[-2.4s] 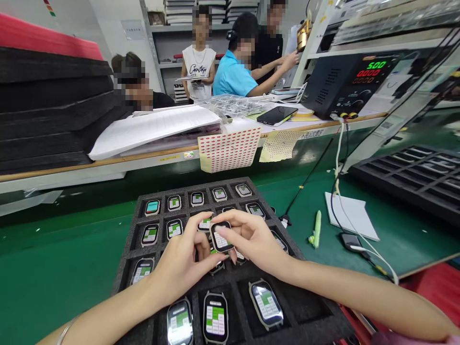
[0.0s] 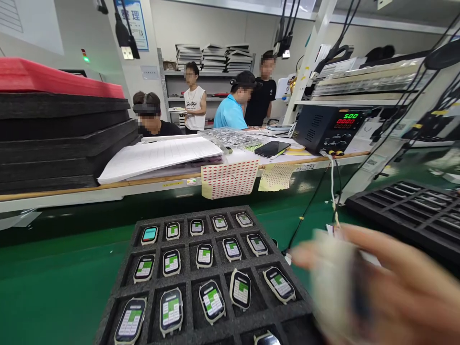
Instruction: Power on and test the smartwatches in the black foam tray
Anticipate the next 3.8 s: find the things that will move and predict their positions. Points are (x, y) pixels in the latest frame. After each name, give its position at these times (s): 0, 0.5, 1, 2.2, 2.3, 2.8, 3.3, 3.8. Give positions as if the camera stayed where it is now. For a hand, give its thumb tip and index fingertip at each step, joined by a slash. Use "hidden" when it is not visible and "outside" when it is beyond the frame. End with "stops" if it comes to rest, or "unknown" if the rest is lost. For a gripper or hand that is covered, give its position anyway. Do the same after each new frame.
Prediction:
smartwatch with green test screen: hidden (228, 251) (227, 254) (235, 258) (244, 275) (300, 342) (281, 329) (281, 329)
black foam tray of lit smartwatches: (208, 290) (208, 290) (208, 290) (208, 290) (208, 290) (203, 311) (203, 308) (134, 335)

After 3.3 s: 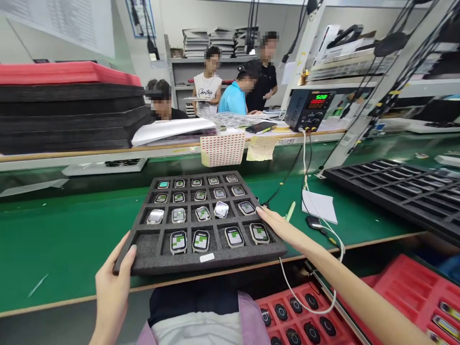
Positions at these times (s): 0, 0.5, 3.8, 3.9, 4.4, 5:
black foam tray of lit smartwatches: (202, 218) (170, 210) hidden hidden (50, 215) (50, 215)
black charging puck with white cable: hidden hidden (220, 182) (197, 185) (164, 189) (167, 188)
left hand: (133, 244)/(130, 233) (45, 258)/(44, 239) (190, 184)/(200, 194) (190, 186)/(199, 193) (170, 188)/(170, 193) (172, 191)/(171, 194)
right hand: (255, 205)/(244, 208) (227, 208)/(225, 194) (229, 187)/(227, 185) (207, 199)/(207, 201) (172, 177)/(170, 180) (168, 183)/(169, 180)

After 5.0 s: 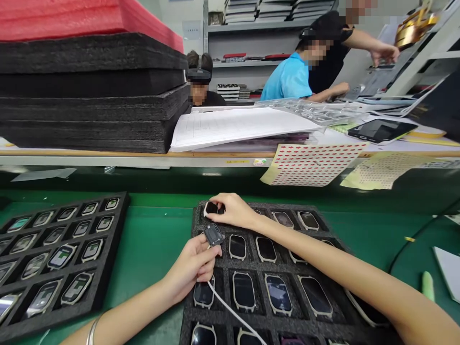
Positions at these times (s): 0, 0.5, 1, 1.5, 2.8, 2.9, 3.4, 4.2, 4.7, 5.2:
black charging puck with white cable: (213, 235) (214, 245) (216, 256) (218, 253) (219, 256) (219, 256) (217, 257) (221, 261) (223, 263) (223, 266)
silver smartwatch: (213, 209) (218, 239) (218, 253) (218, 251) (219, 254) (219, 254) (218, 255) (223, 258) (224, 261) (224, 264)
left hand: (224, 247)/(219, 247) (229, 249)/(226, 243) (228, 254)/(227, 258) (230, 250)/(228, 257) (233, 256)/(229, 263) (234, 256)/(229, 264) (227, 255)/(225, 266) (230, 265)/(233, 271) (232, 267)/(230, 276) (235, 272)/(227, 278)
right hand: (209, 213)/(209, 204) (221, 251)/(212, 232) (220, 268)/(207, 233) (223, 267)/(214, 239) (224, 261)/(215, 244) (225, 261)/(215, 245) (225, 268)/(213, 241) (233, 264)/(215, 243) (231, 279)/(217, 247) (228, 275)/(219, 250)

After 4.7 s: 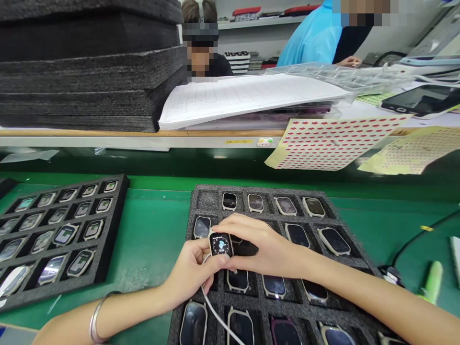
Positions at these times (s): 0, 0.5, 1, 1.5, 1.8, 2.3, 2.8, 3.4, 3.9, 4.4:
black charging puck with white cable: (218, 248) (219, 251) (219, 250) (220, 247) (221, 245) (219, 249) (219, 250) (219, 255) (219, 245) (221, 237)
silver smartwatch: (221, 245) (220, 248) (221, 248) (223, 243) (223, 241) (221, 245) (221, 247) (221, 253) (221, 241) (205, 203)
left hand: (228, 252)/(226, 260) (230, 258)/(222, 262) (233, 261)/(225, 258) (232, 252)/(227, 250) (235, 257)/(231, 251) (228, 253)/(229, 252) (228, 255)/(231, 251) (225, 264)/(232, 264) (229, 254)/(231, 251) (233, 255)/(232, 250)
right hand: (225, 265)/(212, 233) (223, 261)/(214, 236) (223, 256)/(214, 234) (226, 254)/(216, 229) (227, 252)/(216, 231) (225, 255)/(214, 234) (225, 257)/(213, 235) (230, 260)/(214, 239) (226, 264)/(212, 232) (208, 209)/(205, 190)

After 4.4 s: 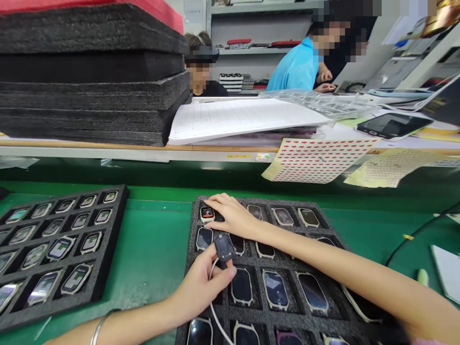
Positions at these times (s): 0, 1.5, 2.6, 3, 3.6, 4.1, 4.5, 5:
black charging puck with white cable: (224, 247) (233, 255) (234, 255) (237, 252) (243, 244) (250, 254) (249, 256) (251, 261)
silver smartwatch: hidden (235, 252) (235, 253) (236, 248) (233, 215) stops
silver smartwatch: (255, 212) (255, 212) (255, 212) (255, 212) (256, 214) (254, 249) (251, 252) (252, 259)
left hand: (236, 264)/(235, 260) (246, 256)/(241, 260) (243, 258)/(243, 264) (251, 264)/(243, 253) (261, 263)/(255, 255) (270, 269)/(264, 253) (262, 259)/(260, 256) (266, 265)/(258, 266)
right hand: (209, 219)/(206, 201) (238, 266)/(227, 242) (249, 280)/(229, 239) (244, 255)/(234, 233) (259, 222)/(255, 212) (263, 262)/(253, 242) (256, 262)/(248, 244) (259, 272)/(251, 247)

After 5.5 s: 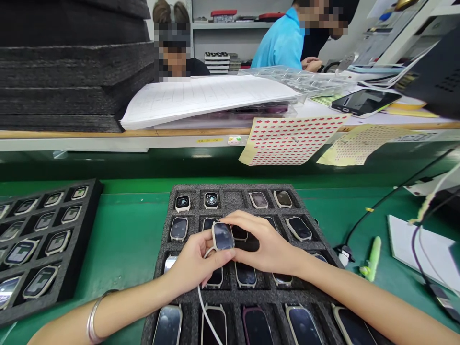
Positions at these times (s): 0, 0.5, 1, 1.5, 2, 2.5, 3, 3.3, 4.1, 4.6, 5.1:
black charging puck with white cable: (221, 241) (221, 241) (222, 242) (221, 247) (226, 244) (230, 241) (246, 248) (242, 248) (239, 255) (242, 253) (244, 250)
silver smartwatch: (224, 236) (223, 237) (225, 236) (222, 244) (228, 238) (234, 202) stops
silver smartwatch: (259, 199) (259, 199) (259, 199) (259, 199) (259, 199) (260, 201) (270, 211) (242, 242) (240, 252) (242, 248) (260, 203)
left hand: (235, 249)/(231, 247) (223, 230)/(225, 259) (224, 229)/(230, 256) (233, 251)/(226, 257) unknown
right hand: (228, 247)/(219, 227) (225, 252)/(220, 232) (226, 248)/(221, 228) (226, 261)/(217, 234) (229, 249)/(218, 222) (258, 200)/(248, 189) (266, 225)/(261, 204) (253, 258)/(240, 234) (246, 265)/(237, 241) (251, 258)/(243, 232) (272, 210)/(264, 196)

